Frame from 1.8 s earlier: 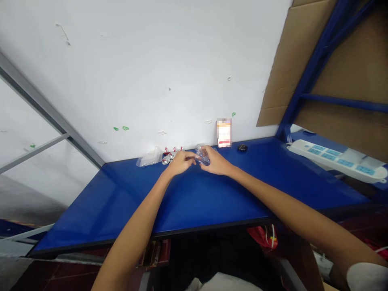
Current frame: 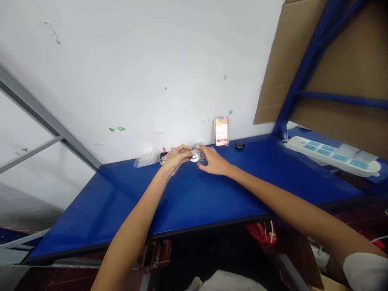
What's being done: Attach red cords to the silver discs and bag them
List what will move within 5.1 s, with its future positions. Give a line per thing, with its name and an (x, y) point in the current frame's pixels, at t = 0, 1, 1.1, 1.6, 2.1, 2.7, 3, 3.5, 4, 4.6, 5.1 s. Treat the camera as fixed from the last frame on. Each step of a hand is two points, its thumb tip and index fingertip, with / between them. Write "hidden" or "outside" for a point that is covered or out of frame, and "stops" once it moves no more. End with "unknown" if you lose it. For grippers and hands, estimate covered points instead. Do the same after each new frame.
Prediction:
small clear plastic bag: (200, 157) (201, 157) (201, 157) (205, 156) (207, 161) (206, 167) (206, 169) (206, 167) stops
silver disc with red cord: (195, 156) (201, 158) (201, 158) (205, 160) (206, 164) (206, 170) (206, 172) (208, 172) (209, 169) hidden hidden
silver disc with red cord: hidden hidden hidden hidden hidden hidden (178, 150) (197, 149) (201, 157) (203, 163) (205, 166)
left hand: (195, 153)/(192, 150) (199, 155)/(194, 153) (201, 157)/(197, 154) (195, 145)/(198, 145) (166, 157)/(172, 154) (169, 147)/(170, 148) (178, 138)/(178, 142) (197, 149)/(195, 144) (201, 156)/(202, 155) (203, 161)/(208, 162) (199, 159)/(202, 159)
right hand: (199, 165)/(196, 151) (200, 165)/(197, 151) (199, 165)/(197, 152) (201, 158)/(197, 153) (199, 162)/(196, 157) (201, 171)/(193, 169) (203, 169)/(190, 167) (206, 171)/(191, 165) (199, 159)/(197, 161) (201, 161)/(198, 163) (201, 162)/(194, 160)

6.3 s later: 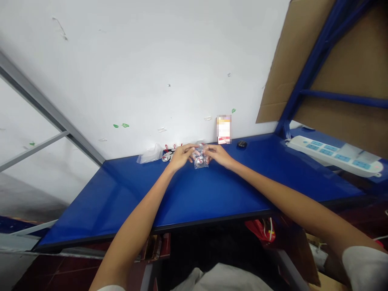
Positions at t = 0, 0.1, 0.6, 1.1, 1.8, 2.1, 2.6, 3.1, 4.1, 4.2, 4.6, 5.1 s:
silver disc with red cord: (199, 158) (200, 159) (198, 161) (201, 160) (193, 163) (193, 163) (199, 160) stops
left hand: (198, 149)/(200, 147) (196, 149)/(199, 145) (199, 151)/(198, 153) (201, 153)/(201, 153) (192, 153)/(194, 152) (194, 155)/(196, 153) (196, 151)/(201, 150) (199, 155)/(201, 154) (200, 154)/(202, 154) (199, 153)/(201, 153) (198, 153)/(200, 151) (199, 154)/(199, 156)

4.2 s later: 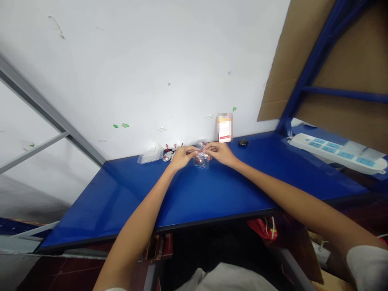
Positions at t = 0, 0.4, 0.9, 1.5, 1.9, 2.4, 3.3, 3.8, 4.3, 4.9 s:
small clear plastic bag: (202, 158) (201, 158) (202, 158) (204, 157) (203, 156) (203, 157) (205, 154) (202, 150) (203, 153) (202, 154)
left hand: (200, 153)/(202, 152) (199, 152)/(201, 150) (200, 153)/(200, 155) (200, 152)/(200, 153) (201, 153)/(201, 152) (201, 154)/(202, 154) (200, 155)/(200, 153) (191, 152)/(193, 153) (185, 148)/(186, 151) (182, 151)/(180, 150)

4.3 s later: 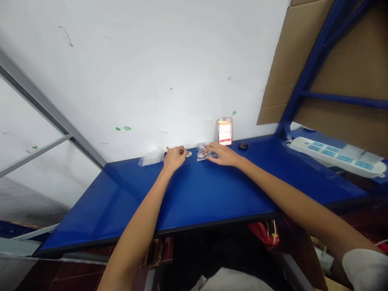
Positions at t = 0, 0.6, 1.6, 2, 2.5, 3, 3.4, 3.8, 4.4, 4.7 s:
small clear plastic bag: hidden hidden (153, 151) (186, 143) (202, 152) (202, 154) (203, 154) stops
left hand: (185, 151)/(186, 153) (182, 153)/(181, 153) (155, 145)/(154, 147) (180, 141)/(177, 141) (200, 154)/(198, 154) (195, 153)/(203, 154) (201, 161)/(206, 155) (200, 159)/(203, 159) (203, 164)/(207, 162) (204, 167)/(209, 164)
right hand: (207, 158)/(203, 155) (206, 154)/(206, 158) (205, 156)/(205, 159) (202, 156)/(200, 144) (203, 161)/(201, 146) (204, 161)/(200, 147) (205, 163)/(200, 148) (206, 163)/(201, 150) (204, 165)/(200, 153) (203, 166)/(199, 153)

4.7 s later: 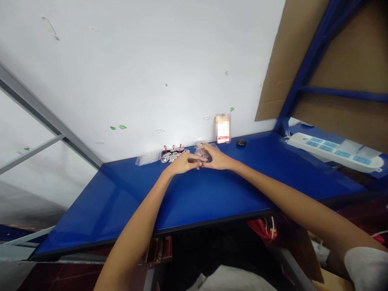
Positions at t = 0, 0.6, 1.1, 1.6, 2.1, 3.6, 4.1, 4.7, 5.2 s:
small clear plastic bag: (202, 154) (202, 152) (201, 152) (202, 150) (201, 152) (206, 156) (207, 157) (209, 159) (211, 161)
silver disc with red cord: hidden hidden (175, 152) (194, 152) (199, 155) (206, 161) (211, 161) (211, 164) hidden
silver disc with red cord: hidden hidden hidden hidden hidden (177, 154) (190, 147) (203, 150) (206, 159)
left hand: (202, 165)/(207, 162) (181, 149)/(187, 147) (179, 151)/(179, 151) (196, 149)/(193, 146) (202, 151)/(197, 151) (179, 156)/(179, 156) (193, 145)/(191, 145) (203, 150)/(201, 148) (209, 159)/(209, 158)
right hand: (201, 164)/(197, 151) (203, 158)/(200, 146) (201, 161)/(198, 148) (202, 160)/(199, 147) (201, 161)/(197, 148) (204, 161)/(202, 155) (206, 152)/(198, 154) (206, 149)/(196, 159) (205, 150)/(197, 161)

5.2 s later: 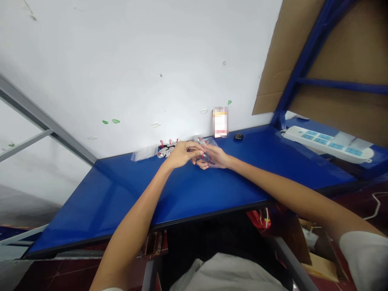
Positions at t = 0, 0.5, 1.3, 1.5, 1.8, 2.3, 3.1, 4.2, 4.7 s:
small clear plastic bag: (208, 155) (210, 156) (209, 157) (205, 153) (199, 149) (197, 145) (198, 148) stops
left hand: (206, 153)/(206, 152) (206, 155)/(210, 153) (204, 151)/(210, 152) (198, 147)/(205, 146) (194, 143)/(198, 143) (195, 145)/(193, 143) (193, 141)/(195, 139) (194, 140)/(197, 142) (196, 144)/(196, 142)
right hand: (201, 144)/(194, 155) (204, 139)/(201, 154) (206, 135)/(202, 154) (207, 134)/(198, 150) (197, 155)/(190, 147) (195, 152)/(193, 149) (201, 143)/(197, 140) (203, 141)/(197, 141) (201, 144)/(198, 141)

